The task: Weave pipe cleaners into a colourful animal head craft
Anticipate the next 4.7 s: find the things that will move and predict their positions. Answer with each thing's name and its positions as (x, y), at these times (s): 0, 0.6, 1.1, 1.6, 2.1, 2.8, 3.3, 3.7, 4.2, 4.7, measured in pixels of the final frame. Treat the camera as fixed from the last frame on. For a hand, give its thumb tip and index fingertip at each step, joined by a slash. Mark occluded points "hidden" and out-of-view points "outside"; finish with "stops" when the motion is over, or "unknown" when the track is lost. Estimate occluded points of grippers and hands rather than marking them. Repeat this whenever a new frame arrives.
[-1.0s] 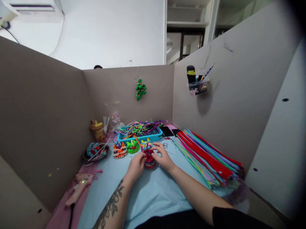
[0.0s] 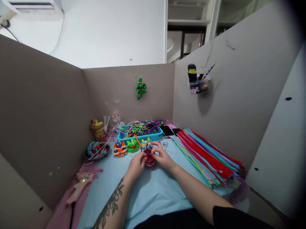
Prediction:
right hand: (151, 154)/(151, 156) (151, 157)/(152, 157) (150, 157)/(152, 158) (150, 156)/(153, 158) (151, 153)/(151, 151) (150, 157)/(150, 157) (153, 154)/(153, 156) (152, 155)/(152, 157) (153, 148)/(150, 147) (132, 134)/(133, 135)

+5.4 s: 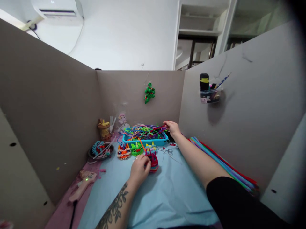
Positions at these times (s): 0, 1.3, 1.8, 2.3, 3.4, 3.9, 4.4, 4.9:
red pipe cleaner: (157, 129) (175, 139) (189, 137) (198, 135) (126, 149) (126, 151) (125, 150) (138, 129)
left hand: (149, 162)/(150, 164) (153, 166)/(153, 167) (153, 166)/(154, 167) (152, 166)/(154, 165) (129, 150)/(130, 152) (130, 150)/(131, 151) (131, 150)/(132, 151) (133, 148)/(132, 146)
right hand: (166, 122)/(165, 123) (186, 137)/(185, 138) (199, 135)/(198, 134) (191, 126)/(191, 128) unknown

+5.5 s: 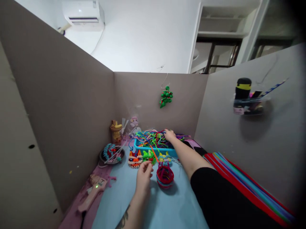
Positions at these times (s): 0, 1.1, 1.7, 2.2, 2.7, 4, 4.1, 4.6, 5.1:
pink pipe cleaner: hidden (175, 107) (167, 125) (184, 119) (149, 172) (137, 162) (136, 166) (135, 164) (136, 162)
tangle of purple and black pipe cleaners: (176, 137) (171, 127) (172, 142) stops
left hand: (152, 163)/(151, 163) (154, 164)/(153, 166) (153, 164)/(151, 165) (149, 162)/(148, 162) (153, 163)/(155, 161) (150, 161)/(149, 156) (156, 164)/(155, 159) (156, 164)/(154, 164) (156, 166)/(156, 167)
right hand: (164, 134)/(164, 130) (170, 115)/(170, 117) (169, 121)/(171, 123) (170, 122)/(171, 123) (158, 165)/(158, 166) (173, 169)/(168, 169) (172, 170)/(166, 169) (170, 174)/(167, 173) (173, 172)/(170, 174)

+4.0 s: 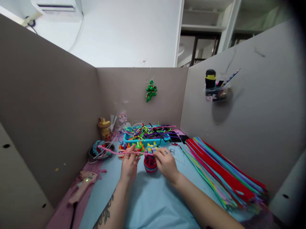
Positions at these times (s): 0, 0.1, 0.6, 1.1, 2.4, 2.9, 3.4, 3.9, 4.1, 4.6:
pink pipe cleaner: (123, 153) (122, 157) (121, 155) (122, 153) (112, 184) (115, 181) (115, 182) (115, 191) (114, 194) (115, 190)
left hand: (135, 151)/(135, 147) (141, 153)/(140, 149) (140, 153)/(139, 153) (141, 154)/(141, 155) (140, 156)/(142, 158) (147, 163)/(149, 166) (147, 161)/(148, 164) (149, 164)/(151, 164) stops
right hand: (156, 155)/(152, 156) (155, 156)/(150, 156) (153, 160)/(150, 159) (156, 158)/(154, 159) (159, 163)/(154, 157) (156, 163)/(152, 162) (154, 162)/(153, 162) stops

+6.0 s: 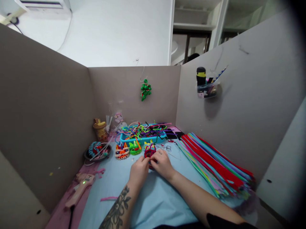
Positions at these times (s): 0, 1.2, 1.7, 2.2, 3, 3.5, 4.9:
pink pipe cleaner: (112, 198) (112, 197) (112, 196) (113, 194) (111, 191) (111, 189) (115, 180)
left hand: (147, 162)/(151, 161) (150, 161)/(152, 161) (149, 161)/(152, 161) (151, 162)/(149, 163) (148, 162)/(150, 166) (148, 164)/(149, 168) (147, 161)/(149, 161)

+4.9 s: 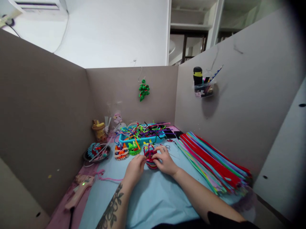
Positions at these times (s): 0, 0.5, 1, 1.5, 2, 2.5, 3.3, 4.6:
pink pipe cleaner: (115, 181) (115, 179) (116, 178) (116, 178) (120, 177) (117, 181) (116, 181) (150, 166)

